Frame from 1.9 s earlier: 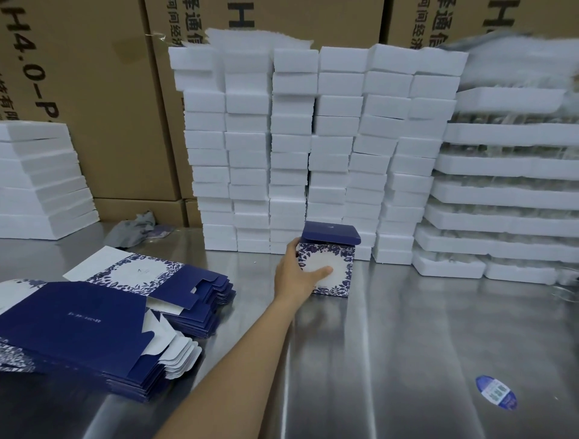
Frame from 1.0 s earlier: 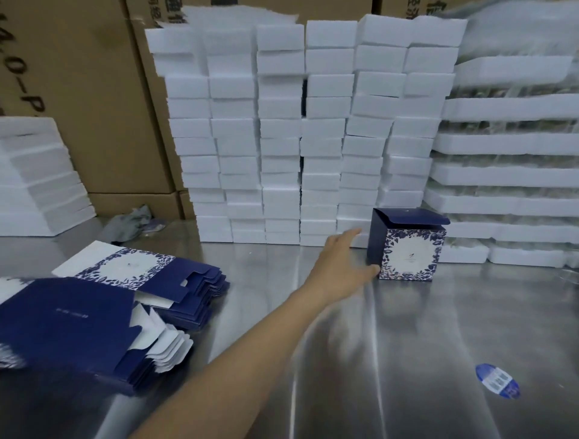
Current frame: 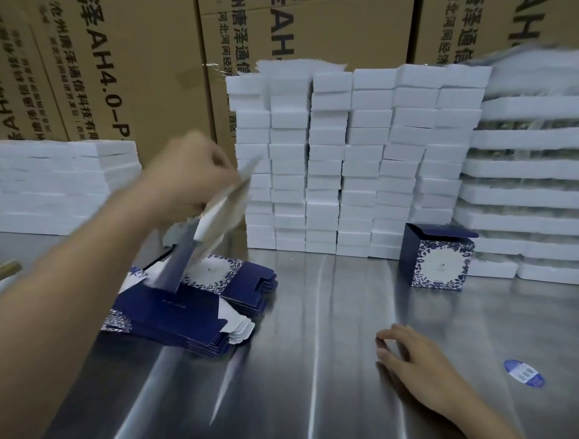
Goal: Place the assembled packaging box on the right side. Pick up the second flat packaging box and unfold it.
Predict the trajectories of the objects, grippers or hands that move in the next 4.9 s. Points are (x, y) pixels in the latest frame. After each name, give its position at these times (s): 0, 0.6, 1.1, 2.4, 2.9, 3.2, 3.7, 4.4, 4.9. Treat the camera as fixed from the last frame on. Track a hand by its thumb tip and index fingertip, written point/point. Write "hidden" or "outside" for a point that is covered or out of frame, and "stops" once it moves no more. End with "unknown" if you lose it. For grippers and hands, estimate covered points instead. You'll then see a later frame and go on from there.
blue floral folding carton: (206, 231) (361, 274) (404, 262) (375, 284) (378, 285) (375, 280) (373, 293) (383, 283) (368, 270)
left hand: (234, 175)/(234, 186) (323, 305)/(301, 251) (351, 348)/(351, 266) (325, 278)/(302, 252) (337, 288)/(321, 321) (320, 277)/(331, 280) (305, 277)/(322, 283) (315, 280)/(338, 297) (306, 277)/(324, 290)
right hand: (378, 351)/(374, 339) (419, 302)/(452, 273) (439, 304)/(455, 264) (421, 305)/(416, 298) (426, 298)/(418, 322) (442, 291)/(423, 297) (450, 294)/(418, 308) (470, 284)/(439, 290) (439, 295)/(413, 302)

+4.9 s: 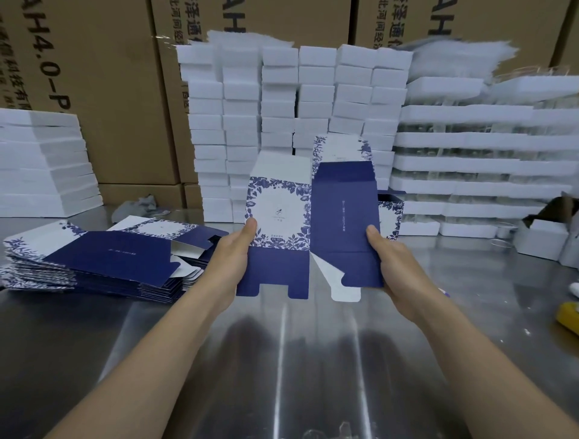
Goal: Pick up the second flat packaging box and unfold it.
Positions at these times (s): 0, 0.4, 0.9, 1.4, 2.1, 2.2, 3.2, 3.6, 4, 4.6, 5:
blue floral folding carton: (311, 216) (300, 244) (313, 260) (317, 224) (316, 216) (321, 223) (317, 239) (314, 249) (308, 252) (310, 223) (330, 228)
left hand: (254, 218)/(272, 232) (241, 220)/(257, 231) (254, 223)/(270, 240) (263, 225)/(277, 250) (257, 223)/(270, 231) (249, 216)/(262, 216) (266, 250)/(291, 211) (277, 254)/(304, 231) (283, 247)/(314, 235) (246, 247)/(254, 228) (330, 293)/(328, 275)
right hand: (366, 225)/(348, 237) (353, 238)/(339, 251) (373, 225)/(357, 237) (383, 222)/(362, 238) (377, 233)/(362, 235) (378, 233)/(378, 222) (365, 250)/(350, 215) (346, 248)/(349, 237) (330, 255)/(330, 241) (352, 248)/(353, 246) (328, 257)/(321, 267)

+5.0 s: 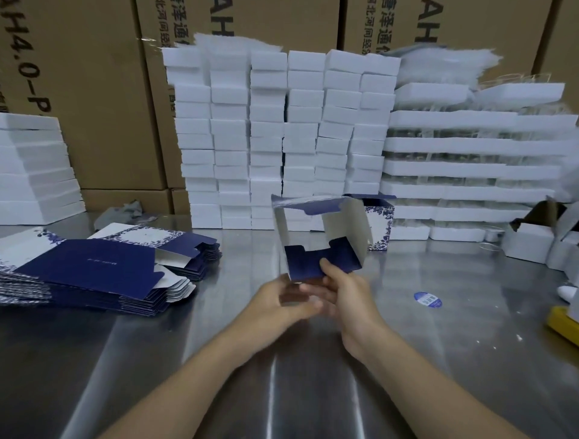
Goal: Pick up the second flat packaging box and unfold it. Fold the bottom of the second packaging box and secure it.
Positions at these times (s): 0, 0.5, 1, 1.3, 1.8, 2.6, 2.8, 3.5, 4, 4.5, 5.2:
blue floral folding carton: (320, 235) (306, 224) (300, 223) (302, 222) (304, 224) (316, 226) (315, 227) (310, 219) (296, 226) (301, 225) (305, 228)
left hand: (321, 303)/(319, 284) (283, 247)/(292, 267) (279, 252)/(281, 266) (284, 251)/(275, 269) (289, 256)/(279, 272) (297, 257)/(291, 275) (298, 255)/(293, 275) (292, 259)/(284, 279) (293, 256)/(284, 279) (289, 255)/(283, 278) (281, 254)/(285, 275)
right hand: (319, 264)/(311, 276) (302, 247)/(301, 270) (313, 255)/(308, 271) (314, 252)/(312, 270) (301, 254)/(299, 272) (299, 260)/(297, 272) (300, 259)/(298, 273) (302, 259)/(299, 276) (311, 264)/(315, 277) stops

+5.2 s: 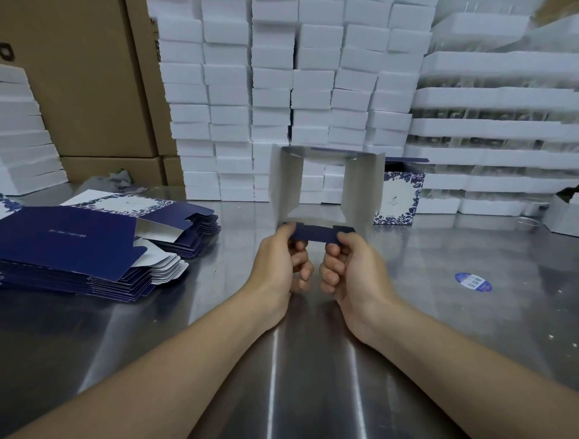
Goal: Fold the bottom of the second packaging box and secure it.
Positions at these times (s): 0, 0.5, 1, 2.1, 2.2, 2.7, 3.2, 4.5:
blue floral folding carton: (326, 191) (332, 188) (324, 187) (336, 185) (336, 191) (328, 184) (277, 193) (318, 187)
left hand: (293, 225)/(300, 251) (299, 225)/(302, 252) (308, 228)/(304, 255) (315, 238)/(311, 260) (312, 230)/(310, 258) (291, 224)/(297, 245) (273, 231)/(282, 239) (305, 220)/(303, 243)
right hand: (336, 237)/(334, 254) (346, 229)/(338, 250) (321, 241)/(326, 259) (322, 240)/(330, 257) (331, 238)/(329, 253) (333, 245)/(338, 255) (348, 200)/(339, 240) (359, 210)/(362, 233)

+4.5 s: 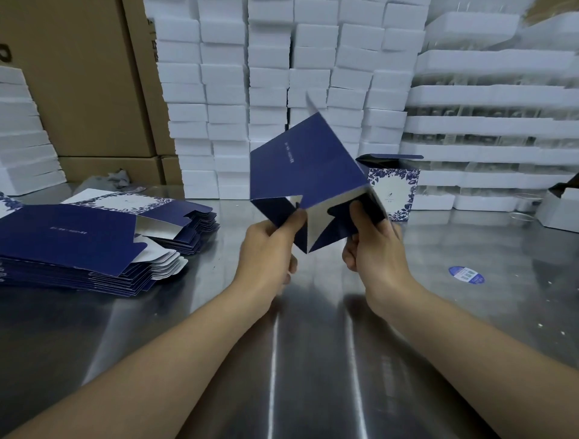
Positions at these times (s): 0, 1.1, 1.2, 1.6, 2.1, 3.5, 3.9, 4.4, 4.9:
blue floral folding carton: (314, 183) (355, 178) (356, 179) (349, 184) (338, 186) (333, 187) (338, 183) (328, 186) (322, 194)
left hand: (301, 215)/(300, 238) (317, 232)/(314, 249) (313, 230)/(308, 248) (312, 230)/(302, 249) (312, 231)/(304, 249) (304, 226)/(312, 242) (305, 229)/(314, 249) (291, 228)/(305, 245) (293, 232)/(267, 208)
right hand: (354, 205)/(356, 227) (318, 227)/(321, 251) (317, 226)/(321, 253) (325, 233)/(326, 250) (330, 233)/(330, 253) (349, 235)/(347, 244) (322, 233)/(325, 251) (335, 228)/(336, 242) (360, 202)/(354, 198)

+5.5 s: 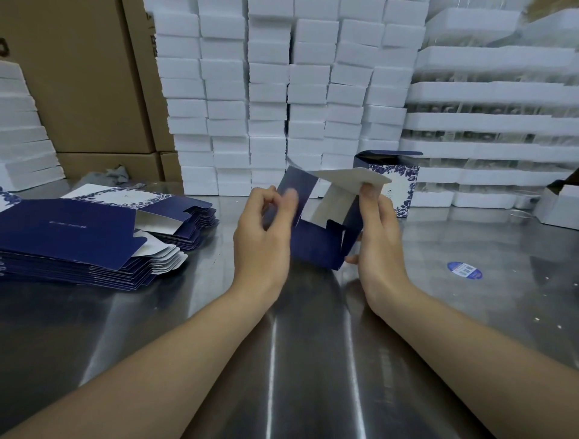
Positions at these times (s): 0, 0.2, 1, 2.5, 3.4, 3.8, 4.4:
blue floral folding carton: (321, 215) (318, 216) (278, 183) (302, 178) (309, 178) (320, 175) (327, 180)
left hand: (287, 189)/(289, 211) (301, 198)/(288, 191) (272, 212)/(271, 218) (276, 208)/(283, 228) (304, 212)/(301, 237) (312, 218)/(313, 246) (311, 221)/(310, 249)
right hand: (371, 179)/(354, 186) (358, 184)/(350, 184) (310, 227)/(305, 247) (331, 224)/(327, 237) (322, 227)/(328, 242) (311, 228)/(314, 246) (313, 232)/(317, 248)

